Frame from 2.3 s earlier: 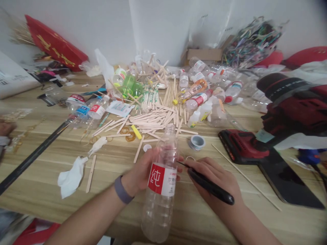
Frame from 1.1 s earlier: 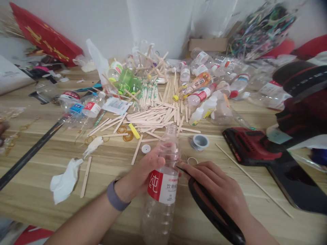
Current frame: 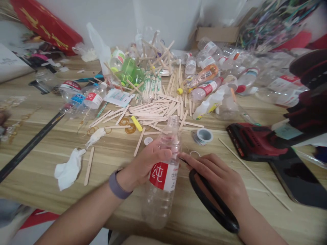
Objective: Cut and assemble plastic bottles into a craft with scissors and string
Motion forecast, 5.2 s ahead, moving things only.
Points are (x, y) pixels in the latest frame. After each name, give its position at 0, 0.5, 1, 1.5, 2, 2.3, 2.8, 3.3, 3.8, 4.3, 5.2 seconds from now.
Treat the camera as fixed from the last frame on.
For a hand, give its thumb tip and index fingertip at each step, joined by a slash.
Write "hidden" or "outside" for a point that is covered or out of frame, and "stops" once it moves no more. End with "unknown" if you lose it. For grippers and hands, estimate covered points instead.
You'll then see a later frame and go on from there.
clear plastic bottle with red and white label: (163, 177) (158, 171) (159, 164) (166, 176) (168, 173) (166, 174) (164, 175) (163, 173) (161, 177) (162, 180) (162, 183)
black-handled scissors: (206, 189) (211, 179) (212, 177) (222, 175) (216, 184) (216, 182) (207, 189) (208, 164) (204, 165) (205, 169) (208, 176)
left hand: (174, 152)/(176, 141) (158, 131)/(171, 145) (156, 129)/(169, 141) (169, 144)/(176, 137) (169, 144)/(176, 139) (170, 147)/(175, 139) (174, 155)/(174, 141) (178, 157)/(174, 141) (179, 158)/(174, 146) (180, 160)/(175, 148) (182, 162)/(179, 154)
right hand: (196, 167)/(181, 152) (192, 164)/(183, 152) (189, 167)/(182, 154) (191, 164)/(184, 153) (191, 166)/(183, 154) (192, 165)/(184, 153) (195, 167)/(182, 153) (191, 168)/(189, 177) (193, 166)/(191, 178) unknown

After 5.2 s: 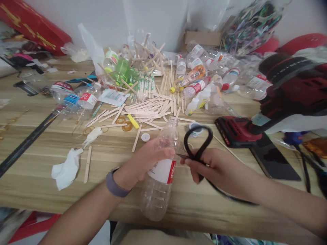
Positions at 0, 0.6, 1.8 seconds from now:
black-handled scissors: (200, 161) (203, 168) (220, 174)
left hand: (177, 150)/(175, 145) (179, 153)/(178, 148) (161, 140)/(174, 139)
right hand: (187, 158)/(190, 175) (186, 162)/(192, 181) (214, 164)/(198, 161)

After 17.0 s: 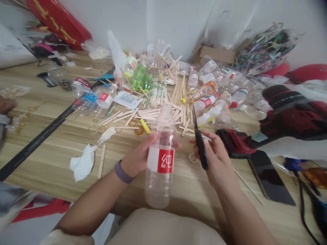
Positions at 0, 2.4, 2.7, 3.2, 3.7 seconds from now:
clear plastic bottle with red and white label: (161, 159) (163, 151) (168, 142) stops
black-handled scissors: (199, 142) (199, 170) (200, 170) (200, 170) (200, 175)
left hand: (156, 134)/(175, 137) (181, 162)/(161, 131) (177, 154)/(174, 136) (176, 152)/(171, 132) (186, 159)/(180, 144)
right hand: (201, 140)/(197, 134) (202, 175)/(193, 160) (202, 175)/(194, 160) (188, 181)/(192, 159) (191, 179)/(187, 161)

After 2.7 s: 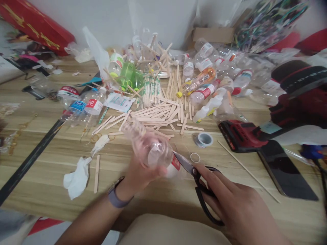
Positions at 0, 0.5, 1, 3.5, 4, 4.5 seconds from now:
clear plastic bottle with red and white label: (157, 152) (156, 151) (158, 152) (160, 159) (159, 168) (158, 179)
black-handled scissors: (200, 180) (200, 179) (200, 186) (205, 191) (217, 203) (212, 199)
left hand: (168, 169)/(165, 144) (167, 165)/(161, 139) (179, 174)/(173, 153) (179, 193)/(169, 152) unknown
right hand: (204, 186)/(193, 166) (188, 192)/(190, 166) (191, 191)/(185, 169) (190, 195)/(193, 175) (194, 209)/(197, 193) (197, 204)/(197, 182)

